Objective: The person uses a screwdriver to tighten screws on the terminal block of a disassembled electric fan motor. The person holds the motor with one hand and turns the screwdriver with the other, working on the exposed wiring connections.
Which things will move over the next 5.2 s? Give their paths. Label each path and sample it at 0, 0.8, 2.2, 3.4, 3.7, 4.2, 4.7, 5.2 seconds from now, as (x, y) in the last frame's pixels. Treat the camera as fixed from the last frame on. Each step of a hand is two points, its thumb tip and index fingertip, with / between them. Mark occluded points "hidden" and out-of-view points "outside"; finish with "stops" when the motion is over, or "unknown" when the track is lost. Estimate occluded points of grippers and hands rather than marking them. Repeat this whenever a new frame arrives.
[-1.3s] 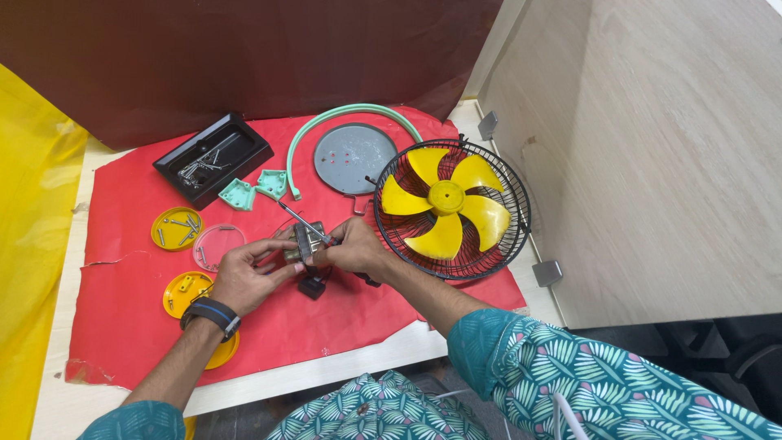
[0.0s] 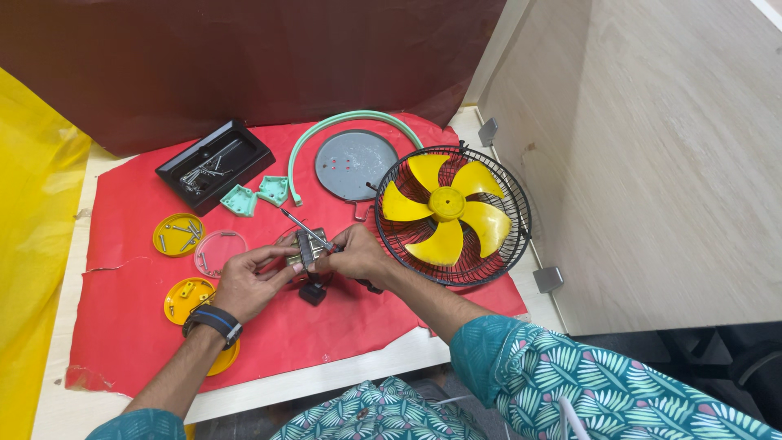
left hand: (298, 269)/(301, 249) (298, 278)/(298, 252) (297, 272)/(296, 265) stops

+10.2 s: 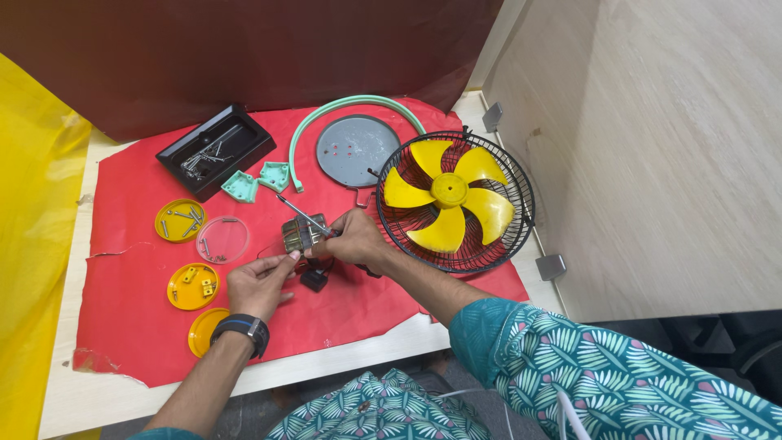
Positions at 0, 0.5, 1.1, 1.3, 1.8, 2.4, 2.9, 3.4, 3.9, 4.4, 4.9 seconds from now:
long silver bolt: hidden hidden hidden hidden hidden hidden (296, 254) (295, 256) (258, 261) (179, 226) (187, 214)
left hand: (295, 255)/(291, 259) (295, 256)/(293, 261) (296, 258)/(292, 264) (294, 257)/(292, 264) (295, 260)/(290, 257) (291, 254)/(288, 259) (296, 264)/(288, 260) (296, 261)/(287, 260) (259, 265)/(253, 262) (176, 226)/(167, 228) (192, 217)/(178, 220)

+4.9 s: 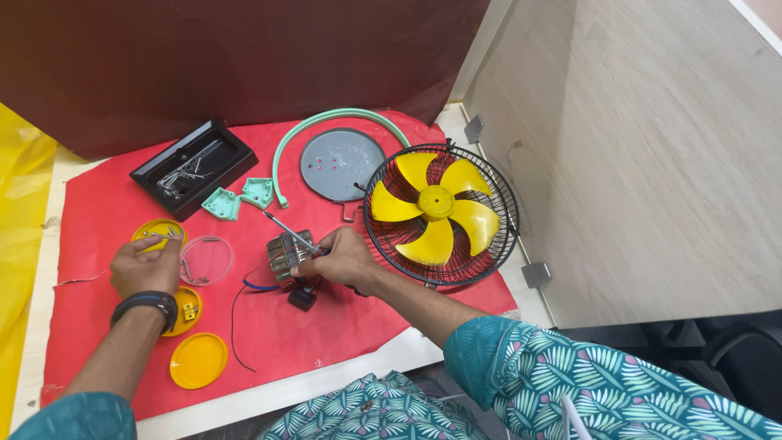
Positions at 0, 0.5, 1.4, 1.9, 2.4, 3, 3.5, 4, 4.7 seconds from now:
black-handled screwdriver: (314, 249) (315, 251) (316, 251) (327, 256) (344, 256) (324, 258) (325, 254) (326, 249) (328, 247)
long silver bolt: hidden hidden hidden (291, 269) (290, 273) (287, 271) (259, 263) (197, 271) (168, 242)
left hand: (175, 240)/(160, 243) (291, 285)/(280, 275) (277, 273)/(276, 273) (289, 277)/(281, 275) (289, 277)/(284, 277) (281, 275)/(281, 272) (255, 263)/(256, 262) (187, 267)/(190, 264) (142, 245)/(153, 240)
right hand: (298, 273)/(315, 270) (299, 272)/(311, 270) (304, 268)/(309, 271) (303, 272)/(307, 275) (317, 262)/(318, 268) (297, 272)/(301, 278) (293, 265)/(300, 270) (296, 262)/(302, 266) (298, 262)/(304, 266)

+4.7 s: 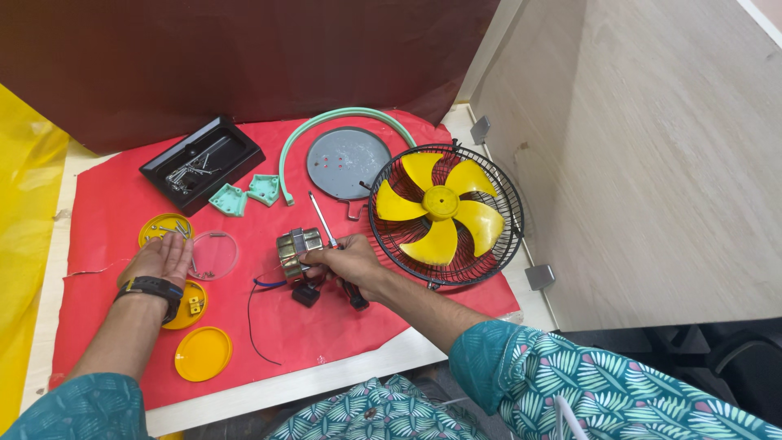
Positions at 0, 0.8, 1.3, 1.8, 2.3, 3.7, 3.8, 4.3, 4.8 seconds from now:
metal fan motor with wires: (299, 254) (301, 247) (291, 232) (292, 236) (303, 232) (307, 238) (309, 239) (307, 241) (304, 244)
black-handled screwdriver: (335, 246) (340, 240) (336, 229) (339, 227) (342, 233) (338, 238) (339, 238) (334, 237) (339, 243)
left hand: (151, 239)/(161, 235) (292, 246)/(289, 251) (289, 256)/(272, 218) (282, 246)/(273, 234) (322, 272)/(277, 231) (291, 260)/(280, 225) (288, 271)/(277, 229) (280, 223)/(294, 211) (289, 245)/(273, 243)
right hand: (305, 259)/(311, 264) (308, 256)/(313, 253) (310, 229)/(309, 235) (304, 231)/(314, 229) (326, 218)/(328, 225) (297, 265)/(332, 240) (297, 268)/(333, 241) (295, 275)/(333, 241) (303, 270)/(331, 245)

